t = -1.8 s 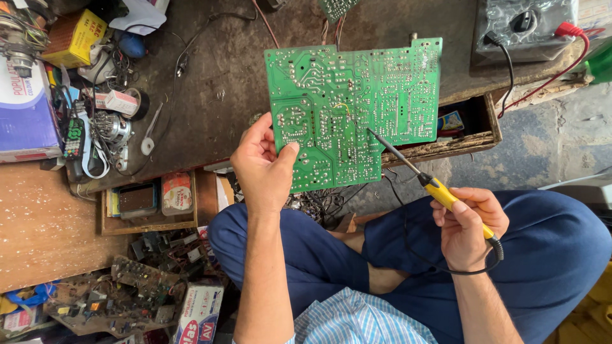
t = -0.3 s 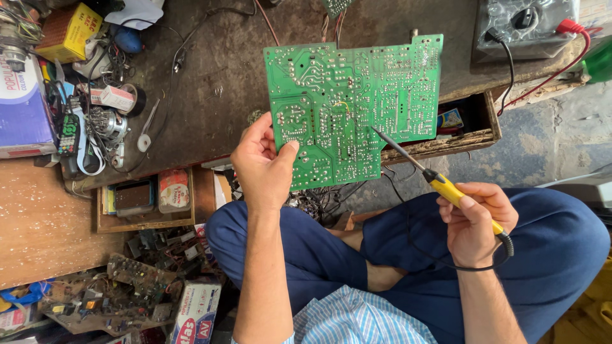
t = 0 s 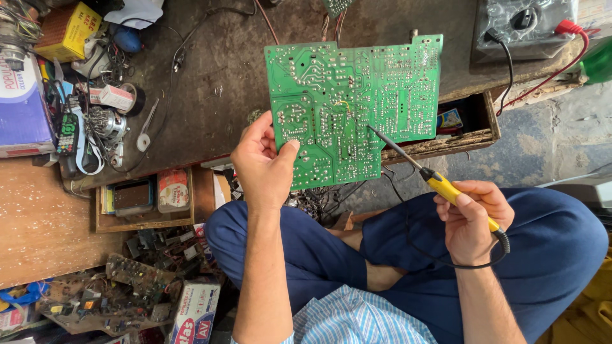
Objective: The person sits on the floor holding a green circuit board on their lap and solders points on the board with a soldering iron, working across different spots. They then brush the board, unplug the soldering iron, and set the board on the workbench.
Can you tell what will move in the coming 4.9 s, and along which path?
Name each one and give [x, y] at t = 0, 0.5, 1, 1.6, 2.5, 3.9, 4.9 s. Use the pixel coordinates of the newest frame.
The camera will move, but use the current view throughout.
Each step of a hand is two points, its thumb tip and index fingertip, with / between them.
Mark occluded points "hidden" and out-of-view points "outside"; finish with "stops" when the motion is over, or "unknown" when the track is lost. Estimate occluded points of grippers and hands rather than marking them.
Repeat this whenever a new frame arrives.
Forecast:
yellow soldering iron: [439, 183] [456, 182] [443, 185] [441, 188] [438, 212] [433, 195] [429, 194]
right hand: [465, 195]/[458, 188] [481, 195]/[473, 187] [468, 198]/[463, 191] [467, 201]/[461, 195] [463, 225]/[460, 221] [459, 206]/[455, 198] [454, 204]/[449, 196]

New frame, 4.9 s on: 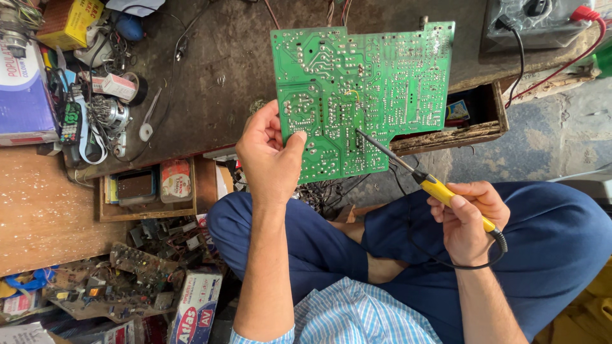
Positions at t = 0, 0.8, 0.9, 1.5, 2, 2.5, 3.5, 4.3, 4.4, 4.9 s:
yellow soldering iron: [433, 187] [454, 190] [450, 194] [437, 190] [437, 191] [437, 191] [443, 190] [446, 198] [443, 194] [439, 189]
right hand: [458, 197]/[454, 189] [482, 201]/[473, 197] [479, 206]/[473, 201] [466, 200]/[458, 197] [464, 200]/[457, 196] [464, 200]/[457, 195] [472, 202]/[465, 198] [475, 209]/[468, 204] [472, 205]/[467, 201] [468, 199]/[462, 196]

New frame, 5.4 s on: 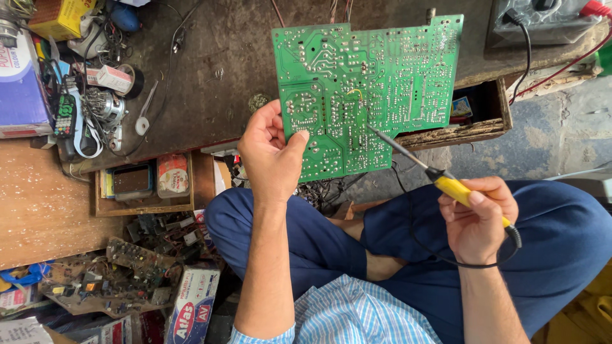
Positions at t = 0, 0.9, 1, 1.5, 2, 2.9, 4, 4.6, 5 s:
large green circuit board: [363, 96] [366, 96] [366, 95] [366, 96] [366, 95] [376, 104] stops
yellow soldering iron: [447, 183] [440, 182] [439, 182] [438, 180] [436, 184] [433, 209] [432, 207] stops
left hand: [304, 129]/[291, 101] [307, 131]/[292, 104] [308, 131]/[293, 104] [307, 131]/[293, 103] [308, 132]/[292, 104] [320, 144]/[302, 120] stops
right hand: [475, 195]/[469, 189] [468, 193]/[461, 188] [468, 192]/[461, 188] [467, 192]/[461, 187] [467, 195]/[460, 190] [450, 224]/[453, 219] [448, 221]/[451, 213] stops

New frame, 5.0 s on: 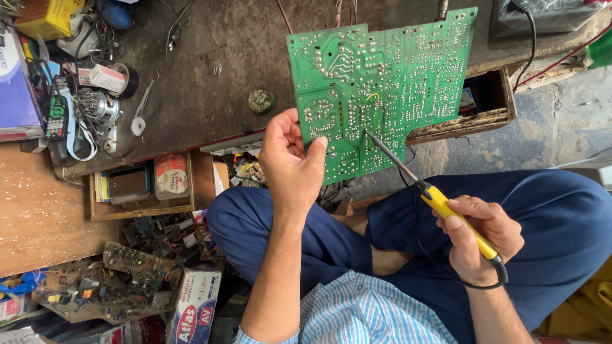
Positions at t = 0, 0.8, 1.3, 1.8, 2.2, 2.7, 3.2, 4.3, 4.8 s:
yellow soldering iron: [434, 198] [449, 207] [451, 212] [451, 226] [445, 220] [441, 206] stops
left hand: [322, 136]/[306, 113] [314, 129]/[299, 105] [311, 127]/[296, 99] [310, 125]/[295, 97] [313, 126]/[298, 97] [316, 128]/[300, 101] stops
right hand: [453, 213]/[453, 207] [470, 220]/[468, 216] [473, 227]/[473, 218] [475, 244]/[473, 227] [467, 235]/[465, 227] [462, 221]/[461, 212] [460, 219]/[457, 213] stops

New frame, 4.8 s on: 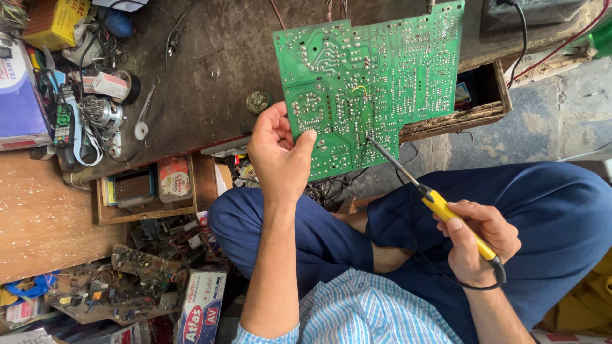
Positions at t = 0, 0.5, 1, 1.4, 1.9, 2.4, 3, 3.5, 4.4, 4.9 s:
right hand: [455, 214]/[455, 205] [456, 214]/[454, 206] [457, 228]/[457, 217] [463, 224]/[460, 217] [455, 216]/[456, 209] [456, 217]/[455, 209] [450, 224]/[449, 214] [454, 216]/[453, 208] stops

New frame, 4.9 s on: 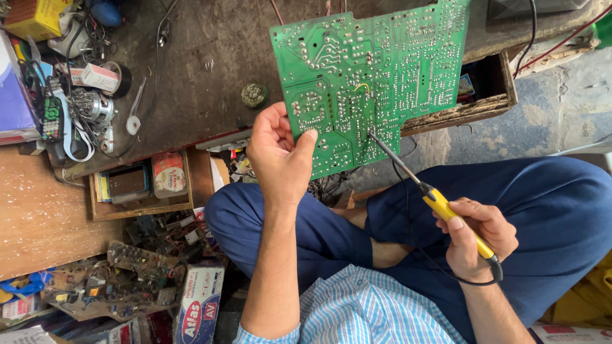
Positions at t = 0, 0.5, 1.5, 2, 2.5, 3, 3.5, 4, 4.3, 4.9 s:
yellow soldering iron: [436, 201] [434, 199] [435, 200] [442, 222] [446, 211] [439, 206] [434, 209] [428, 207] [429, 206] [441, 217]
right hand: [457, 214]/[456, 204] [455, 214]/[455, 204] [457, 215]/[455, 205] [467, 239]/[466, 226] [471, 228]/[468, 221] [461, 220]/[459, 212] [454, 222]/[455, 215] [447, 220]/[450, 212] [447, 219]/[450, 212] [464, 233]/[465, 224]

